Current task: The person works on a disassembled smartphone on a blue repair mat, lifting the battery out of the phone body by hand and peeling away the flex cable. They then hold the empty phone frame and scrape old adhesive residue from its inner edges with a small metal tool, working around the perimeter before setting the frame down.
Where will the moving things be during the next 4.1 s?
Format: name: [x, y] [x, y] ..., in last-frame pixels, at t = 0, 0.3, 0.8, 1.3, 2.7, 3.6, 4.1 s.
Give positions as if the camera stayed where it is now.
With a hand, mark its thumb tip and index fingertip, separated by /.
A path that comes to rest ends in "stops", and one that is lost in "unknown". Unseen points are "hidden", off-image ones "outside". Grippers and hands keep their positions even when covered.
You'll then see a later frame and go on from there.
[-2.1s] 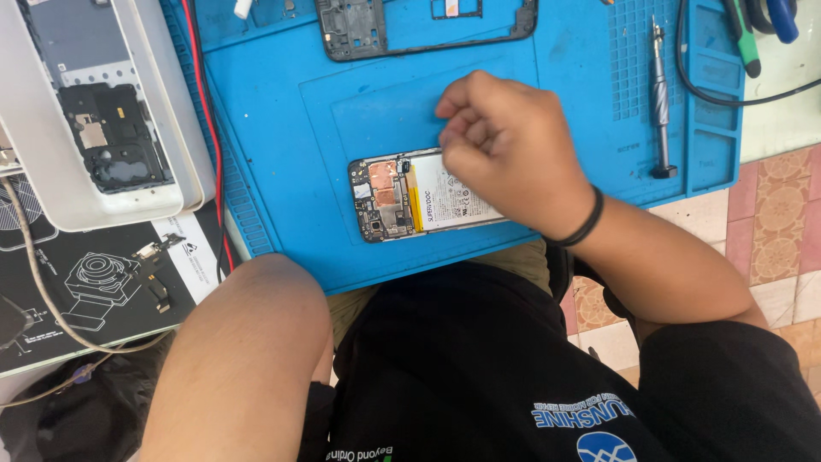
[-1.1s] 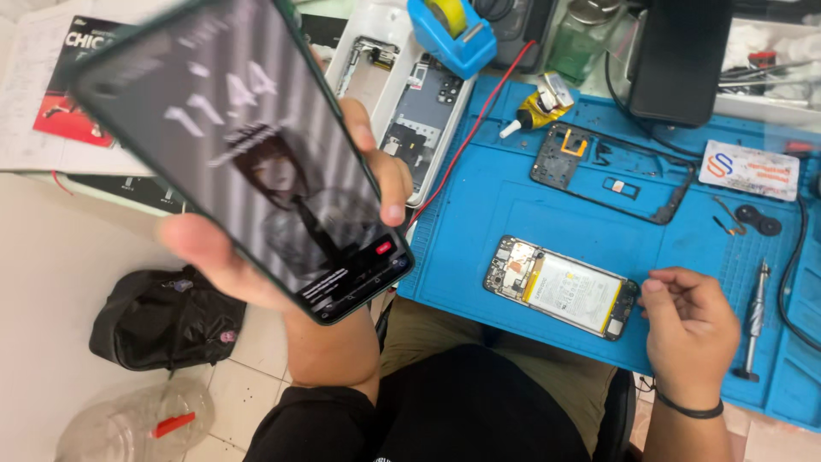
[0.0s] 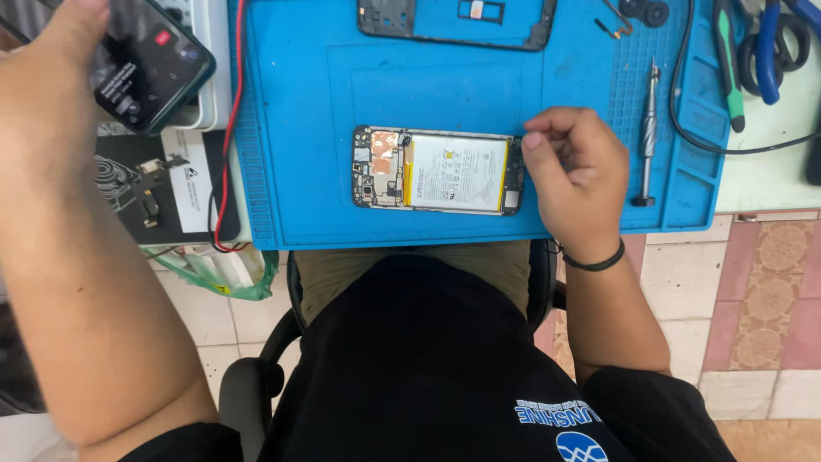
green-cased smartphone: [122, 51] [143, 61] [109, 44] stops
disassembled phone body: [437, 171] [437, 171] [436, 171] [441, 167] [431, 168] [421, 118] [321, 135]
white battery with yellow edges: [455, 173] [455, 173] [456, 174] [460, 168] [453, 169] [431, 163] [328, 165]
left hand: [88, 8]/[69, 27] [140, 70]/[144, 79] [402, 243]/[337, 125] [419, 230]/[337, 113] [432, 231]/[373, 125] [376, 218]/[335, 135] [341, 178]/[324, 127]
right hand: [531, 133]/[537, 125] [573, 140]/[584, 126] [502, 231]/[535, 150] [547, 177]/[561, 143] [470, 134]/[472, 118] [456, 180]/[457, 173] [517, 160]/[520, 139]

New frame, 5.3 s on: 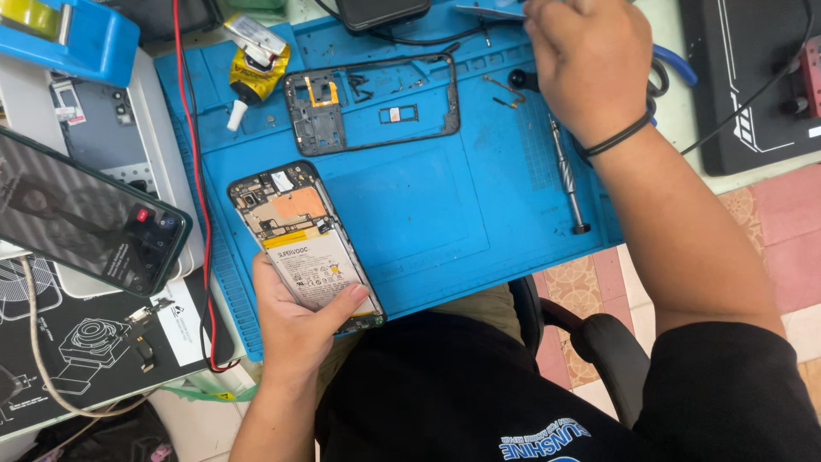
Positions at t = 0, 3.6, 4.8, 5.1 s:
disassembled phone body: [305, 250] [354, 244] [323, 239] [341, 245]
white battery with yellow edges: [318, 272] [361, 258] [348, 265] [361, 270]
white printed plastic card: [494, 10] [479, 38] hidden hidden
left hand: [360, 286]/[306, 242] [391, 266]/[350, 229] [384, 273]/[335, 236] [392, 278]/[349, 241]
right hand: [541, 30]/[530, 19] outside [404, 245]/[408, 235] [409, 249]/[410, 240]

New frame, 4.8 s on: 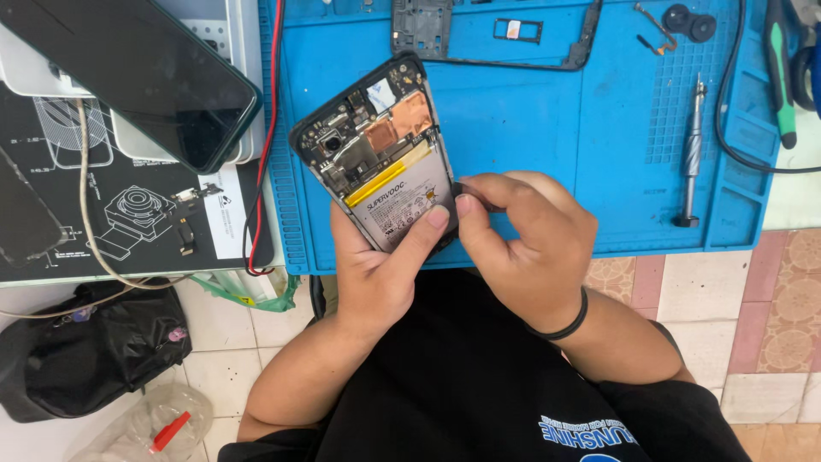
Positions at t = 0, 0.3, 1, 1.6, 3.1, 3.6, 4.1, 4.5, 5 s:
disassembled phone body: [382, 164] [399, 176] [402, 179] [399, 177] [391, 166] [420, 168] [429, 182] [425, 173] [439, 166]
white battery with yellow edges: [402, 199] [414, 208] [416, 215] [411, 215] [403, 203] [421, 208] [424, 222] [423, 211] [432, 203]
small metal pry pick: [458, 191] [464, 195] [473, 209] [472, 210] [464, 196] [486, 197] [487, 218] [486, 206] [492, 209]
left hand: [437, 217]/[394, 164] [444, 225]/[409, 173] [448, 234]/[418, 189] [443, 230]/[406, 182] [435, 221]/[397, 177] [445, 218]/[413, 166] [446, 234]/[419, 174] [445, 222]/[411, 162] [476, 237]/[376, 126]
right hand: [467, 192]/[477, 182] [471, 199]/[477, 189] [467, 222]/[487, 200] [475, 226]/[483, 210] [470, 207]/[478, 201] [489, 209]/[492, 206] [489, 226]/[495, 219] [483, 225]/[492, 215] [490, 232]/[489, 214]

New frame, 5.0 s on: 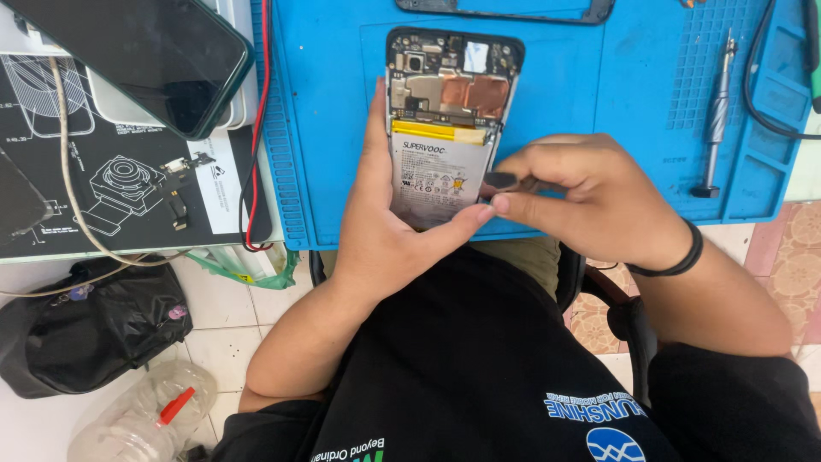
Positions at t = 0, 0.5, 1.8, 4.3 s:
disassembled phone body: [445, 135] [443, 153] [498, 147] [549, 110]
white battery with yellow edges: [437, 175] [437, 193] [421, 214] outside
small metal pry pick: [500, 181] [499, 192] [572, 154] [572, 154]
left hand: [483, 211]/[377, 92] [480, 225]/[370, 108] [383, 210]/[444, 144] unknown
right hand: [497, 205]/[496, 186] [489, 216]/[494, 201] [516, 227]/[510, 183] [594, 191]/[578, 151]

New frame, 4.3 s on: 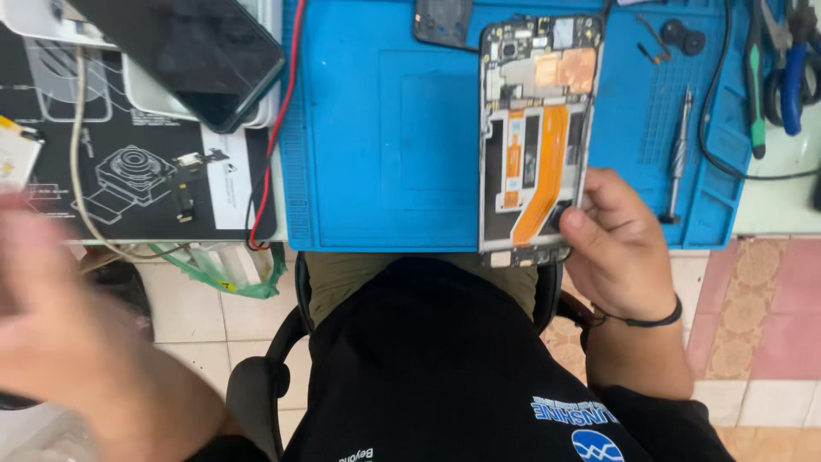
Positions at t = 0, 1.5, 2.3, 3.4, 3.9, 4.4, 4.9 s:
disassembled phone body: [535, 141] [468, 192] [463, 182] [432, 144] [416, 134] [443, 139] [466, 137]
display panel with orange flex cable: hidden hidden hidden hidden hidden [422, 129] [415, 152]
right hand: [573, 216]/[559, 179] [469, 187]/[488, 183] [459, 172]/[470, 160] [484, 235]/[511, 169] [452, 253]/[456, 195] [481, 244]/[475, 193] [501, 239]/[505, 192]

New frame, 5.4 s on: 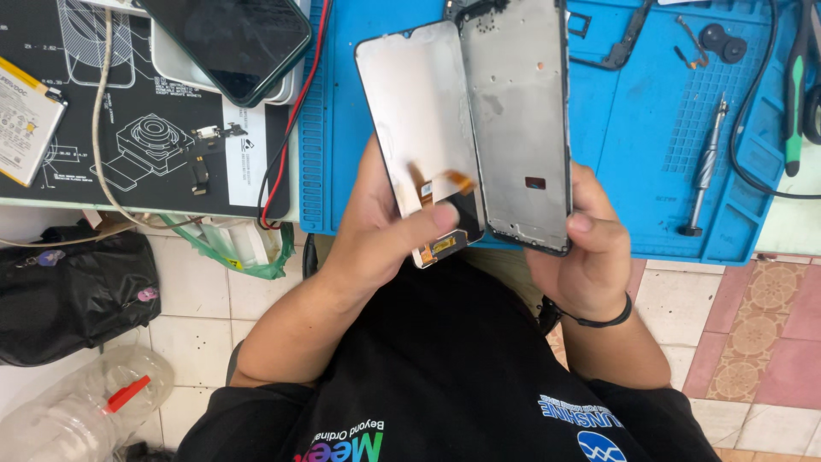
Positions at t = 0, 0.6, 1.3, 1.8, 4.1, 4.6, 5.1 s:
disassembled phone body: [520, 122] [497, 153] [462, 167] stops
display panel with orange flex cable: [418, 141] [355, 202] [244, 245] [314, 237] hidden hidden hidden
small metal pry pick: hidden hidden [579, 185] [629, 173] [646, 161] stops
left hand: [444, 211]/[428, 112] [377, 259]/[365, 183] [263, 285]/[253, 204] [303, 274]/[313, 205] unknown
right hand: [580, 219]/[538, 164] [574, 198]/[550, 167] [592, 204]/[595, 156] [624, 185]/[639, 161] [693, 198]/[698, 199] [617, 232]/[638, 215] [517, 235]/[532, 138]

